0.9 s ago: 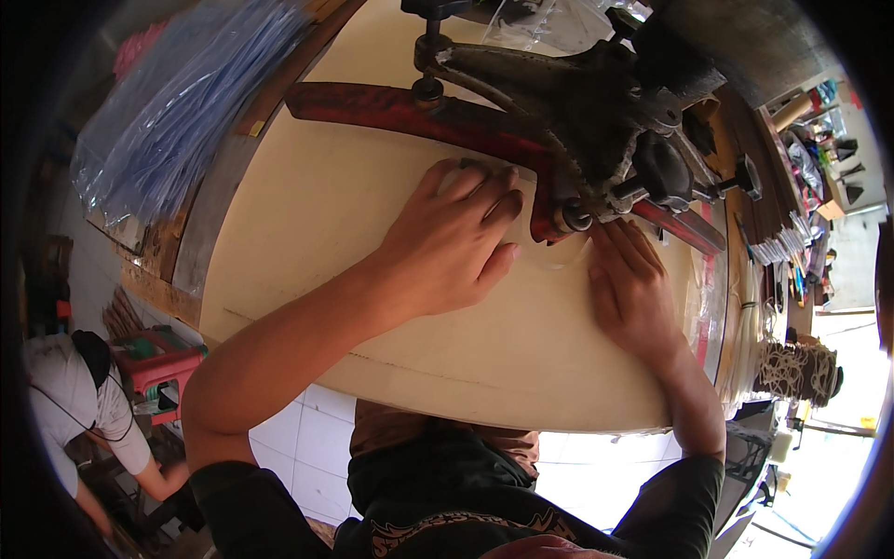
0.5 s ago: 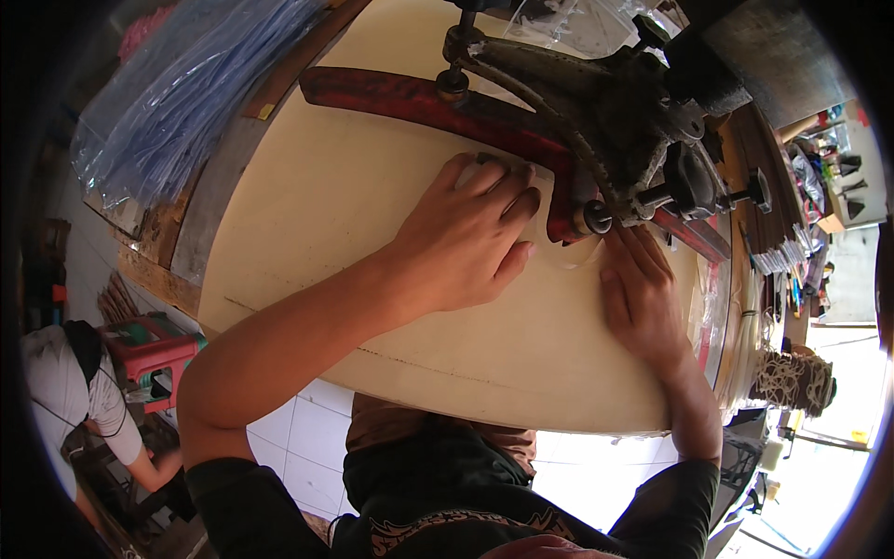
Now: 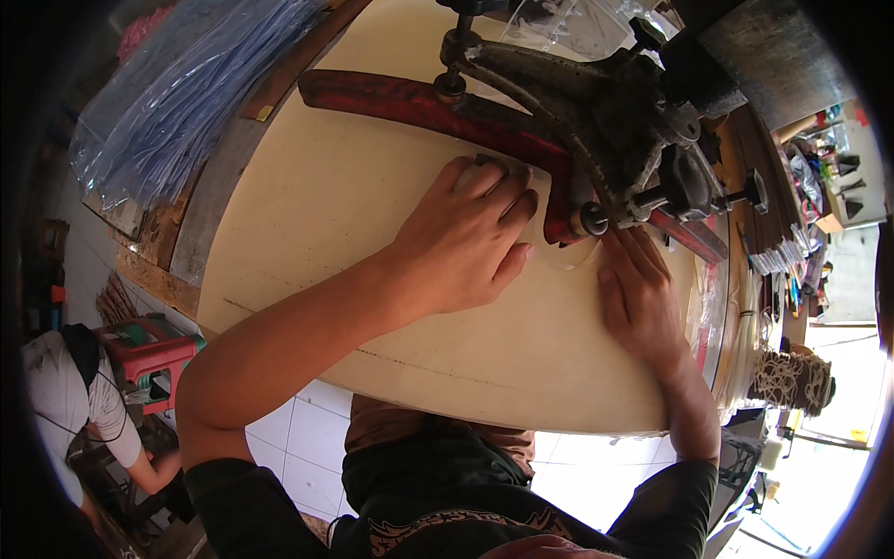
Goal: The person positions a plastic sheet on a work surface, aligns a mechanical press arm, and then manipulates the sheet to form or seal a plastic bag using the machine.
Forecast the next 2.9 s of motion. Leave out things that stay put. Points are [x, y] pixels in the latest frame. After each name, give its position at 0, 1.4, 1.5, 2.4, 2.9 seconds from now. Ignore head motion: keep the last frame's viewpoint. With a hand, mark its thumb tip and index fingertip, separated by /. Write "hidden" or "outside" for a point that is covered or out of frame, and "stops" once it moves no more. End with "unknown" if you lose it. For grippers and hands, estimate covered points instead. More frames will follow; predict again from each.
left hand: [517, 252]/[527, 194] [481, 225]/[497, 209] [480, 226]/[498, 208] [484, 226]/[514, 196] [486, 228]/[515, 196]
right hand: [612, 270]/[607, 221] [620, 268]/[622, 248] [619, 267]/[621, 245] [611, 265]/[615, 227] [609, 267]/[616, 228]

